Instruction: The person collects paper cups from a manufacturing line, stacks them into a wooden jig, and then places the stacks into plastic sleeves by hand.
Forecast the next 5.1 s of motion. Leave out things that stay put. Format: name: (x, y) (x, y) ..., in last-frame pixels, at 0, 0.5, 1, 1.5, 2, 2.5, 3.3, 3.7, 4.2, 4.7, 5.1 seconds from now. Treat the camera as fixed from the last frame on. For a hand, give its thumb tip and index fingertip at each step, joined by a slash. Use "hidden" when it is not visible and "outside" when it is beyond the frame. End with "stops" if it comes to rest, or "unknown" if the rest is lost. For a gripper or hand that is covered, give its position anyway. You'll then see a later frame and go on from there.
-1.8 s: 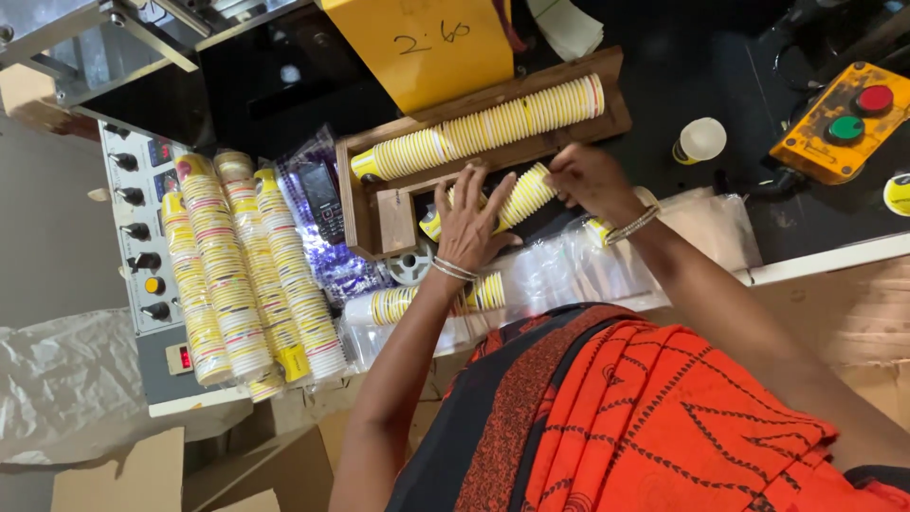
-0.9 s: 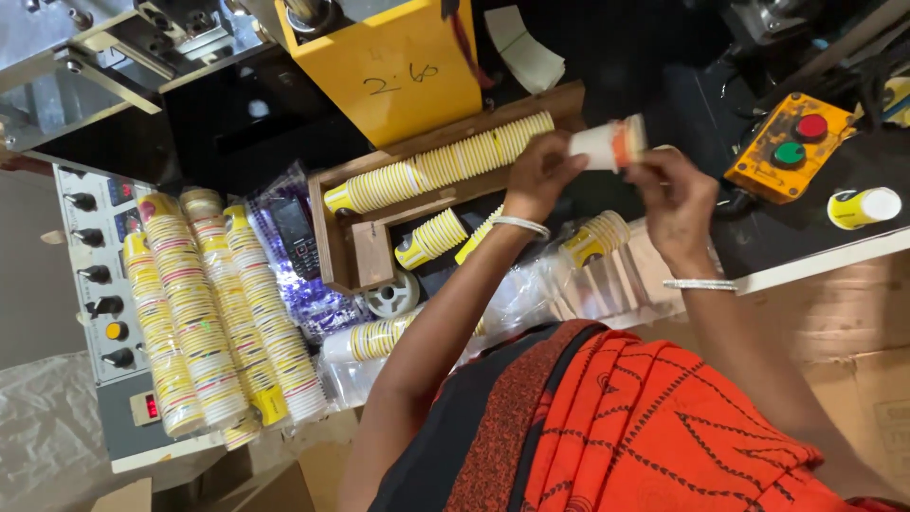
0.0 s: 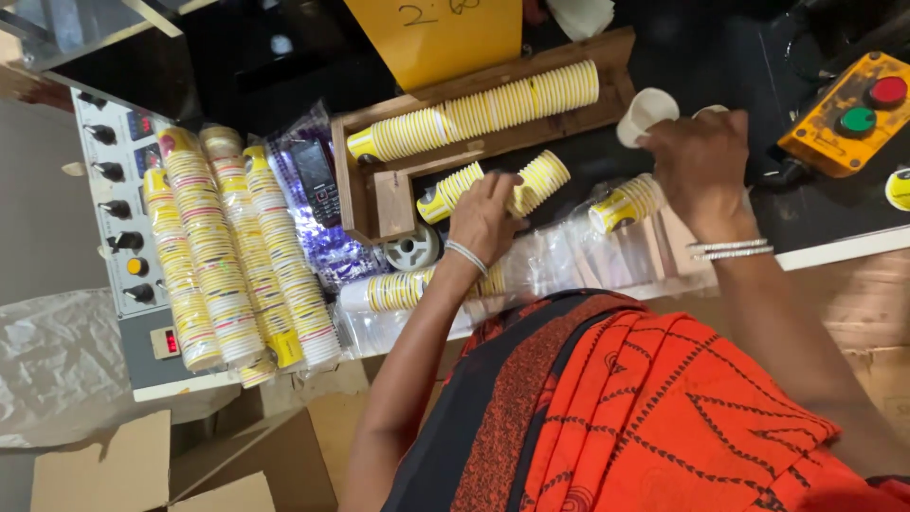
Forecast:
short stack of yellow paper cups: (537, 182) (556, 182) (552, 166) (549, 159) (590, 137) (583, 149) (548, 167) (539, 173) (531, 166) (501, 197) (501, 197)
small stack of yellow paper cups: (449, 192) (449, 192) (449, 192) (449, 192) (449, 192) (449, 192) (490, 201) (487, 200) hidden hidden hidden
partly filled sleeve of cups: (415, 289) (415, 289) (415, 289) (415, 289) (415, 289) (415, 289) (415, 289) (415, 289) (415, 289) (415, 289) (438, 307)
few nested yellow cups: (626, 203) (626, 203) (626, 203) (626, 203) (626, 203) (626, 203) (626, 203) (626, 203) (658, 142) hidden hidden
yellow paper cup: (711, 114) (711, 114) (711, 114) (711, 114) (711, 114) (711, 114) (711, 114) (711, 114) (708, 122) (705, 129) (682, 115)
white-sided paper cup: (648, 117) (614, 207) hidden hidden hidden hidden hidden hidden hidden hidden hidden
single yellow paper cup: hidden hidden (603, 84) (673, 65) (620, 81) (625, 122) hidden hidden hidden hidden hidden
left hand: (528, 215)/(521, 181) (560, 212)/(550, 141) (560, 194)/(544, 125) (566, 178)/(549, 125) (575, 152)/(603, 110) (597, 180)/(581, 107) (488, 232)/(474, 184) (494, 218)/(485, 166) (500, 215)/(489, 160) (460, 241)/(444, 185) (395, 319)/(393, 270)
right hand: (651, 148)/(642, 146) (584, 163)/(580, 172) (602, 80)/(626, 67) (691, 70)/(682, 76) (632, 89)/(625, 87) (646, 130)/(646, 133) (569, 165)/(580, 162) (625, 153)/(644, 135) (653, 145)/(682, 117) (635, 144)/(671, 113) (674, 154)/(675, 151)

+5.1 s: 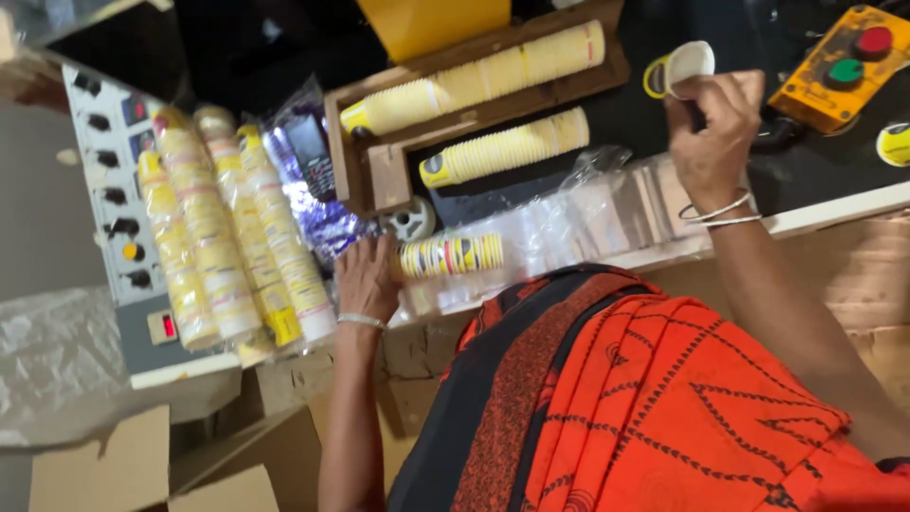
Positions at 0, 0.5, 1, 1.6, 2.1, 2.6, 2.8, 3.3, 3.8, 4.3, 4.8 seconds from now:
partly filled sleeve of cups: (438, 257) (520, 207) (610, 235) (616, 274) (618, 262) (572, 297) stops
yellow paper cup: (682, 71) (728, 96) outside (868, 140) hidden hidden hidden hidden hidden hidden hidden
clear plastic sleeve: hidden hidden hidden hidden hidden (607, 224) (631, 231) (660, 222) (685, 208) (621, 250) (621, 239)
left hand: (395, 283)/(393, 232) (467, 248)/(448, 203) (495, 266)/(479, 221) (495, 271)/(489, 222) (501, 250)/(497, 206) (522, 254)/(531, 230) (558, 283)/(570, 242) (645, 211)/(625, 179) (643, 209)/(633, 193) (617, 231)/(614, 220) (611, 249)/(604, 236)
right hand: (675, 106)/(676, 102) (749, 129)/(747, 128) outside (862, 157)/(888, 119) (700, 164)/(697, 110) (675, 197)/(690, 166) (682, 228)/(682, 219) (684, 221)/(693, 221) (695, 230)/(712, 198) (634, 253)/(649, 256) (634, 239)/(633, 224)

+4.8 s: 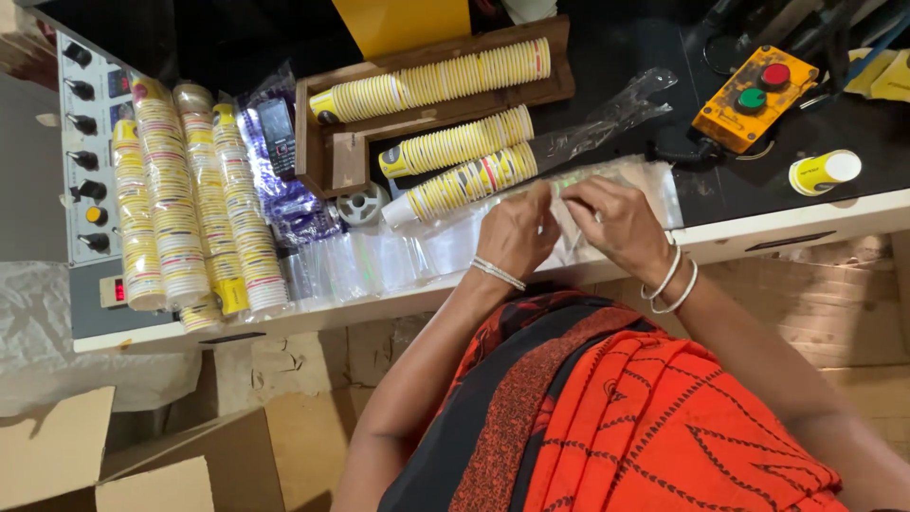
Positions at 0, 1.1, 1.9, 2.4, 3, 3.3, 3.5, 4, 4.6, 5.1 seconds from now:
long stack of yellow paper cups: (431, 82) (499, 86) (569, 183) (555, 214) (608, 137) (581, 114) (682, 58) (581, 218) (765, 238) (862, 338)
clear plastic sleeve: (557, 206) (408, 139) (411, 12) (511, 82) (531, 92) (585, 143) (676, 81) (664, 145) (752, 173) (791, 266)
left hand: (550, 217)/(544, 203) (382, 97)/(379, 102) outside (554, 145)/(558, 134) (327, 78)/(321, 69) (524, 116)/(558, 55) (640, 53)/(633, 16) outside (677, 118)/(681, 28) (794, 389)/(766, 365)
right hand: (569, 207)/(569, 194) (557, 108)/(573, 94) (544, 56)/(492, 76) (543, 118)/(524, 110) (662, 133)/(650, 150) (639, 82)/(629, 106) outside (794, 167)/(719, 118) (766, 177)/(797, 122) (796, 213)/(776, 206)

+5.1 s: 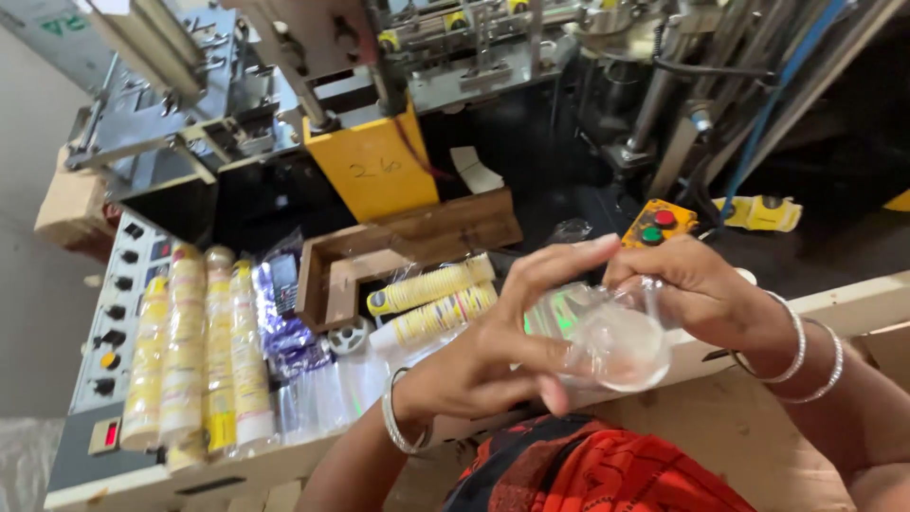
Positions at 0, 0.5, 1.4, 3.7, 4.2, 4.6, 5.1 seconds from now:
long stack of yellow paper cups: (614, 348) (610, 309) (520, 186) hidden hidden hidden hidden
clear plastic sleeve: (611, 327) (610, 299) (525, 172) hidden hidden hidden hidden
long stack of yellow paper cups: hidden hidden hidden outside outside (551, 70) (471, 229)
left hand: (583, 385)/(577, 378) (574, 311)/(552, 372) (509, 69)/(540, 67) (341, 284)/(337, 266) (312, 321)/(307, 311) (392, 255)/(389, 242) (377, 299)/(356, 254)
right hand: (632, 300)/(630, 300) (633, 247)/(637, 260) (616, 68)/(584, 65) outside outside unknown

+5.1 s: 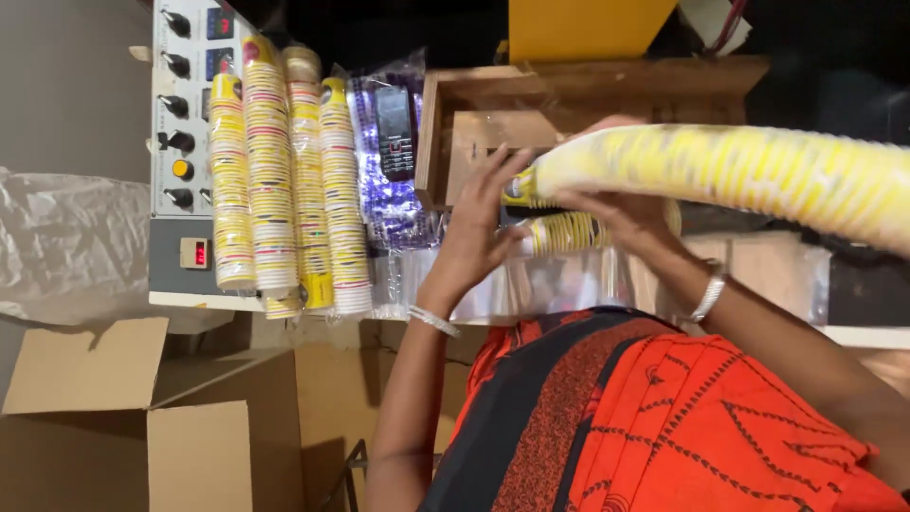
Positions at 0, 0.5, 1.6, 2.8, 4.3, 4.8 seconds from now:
short stack of yellow paper cups: (608, 203) (608, 203) (608, 203) (597, 218) (593, 191) (593, 191)
long stack of yellow paper cups: (711, 164) (680, 132) (591, 106) (591, 106) (529, 129) (604, 117)
left hand: (523, 221)/(515, 156) (506, 178)/(525, 116) (524, 224)/(541, 203) (515, 234)/(542, 192) (539, 180)/(548, 167) (479, 142)/(465, 102)
right hand: (564, 200)/(577, 154) (809, 91)/(862, 63) (723, 176)/(738, 157) (653, 228)/(665, 199) (735, 200)/(765, 152) (681, 144)/(748, 107)

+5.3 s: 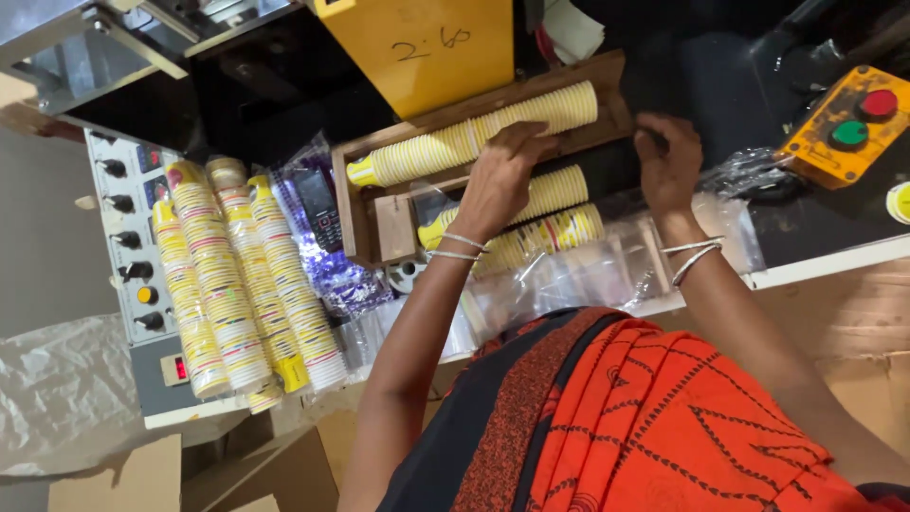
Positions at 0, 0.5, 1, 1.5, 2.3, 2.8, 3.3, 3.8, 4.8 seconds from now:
long stack of yellow paper cups: (473, 138) (473, 138) (477, 145) (493, 129) stops
clear plastic sleeve: hidden hidden hidden hidden hidden (428, 191) (437, 193) (480, 220) (524, 237)
left hand: (525, 160)/(548, 137) (587, 162)/(593, 140) (570, 156)/(578, 131) (591, 125)/(612, 84) (470, 185)/(484, 168) (407, 193)/(384, 170) (427, 188)/(416, 175) (485, 207)/(479, 223) (504, 238)/(510, 232)
right hand: (634, 136)/(639, 117) (603, 149)/(609, 144) (585, 98)/(584, 111) (668, 100)/(669, 88) (696, 179)/(702, 165) (489, 239)/(496, 193) (456, 206)/(448, 188) (488, 225)/(496, 210) (535, 224)/(535, 217)

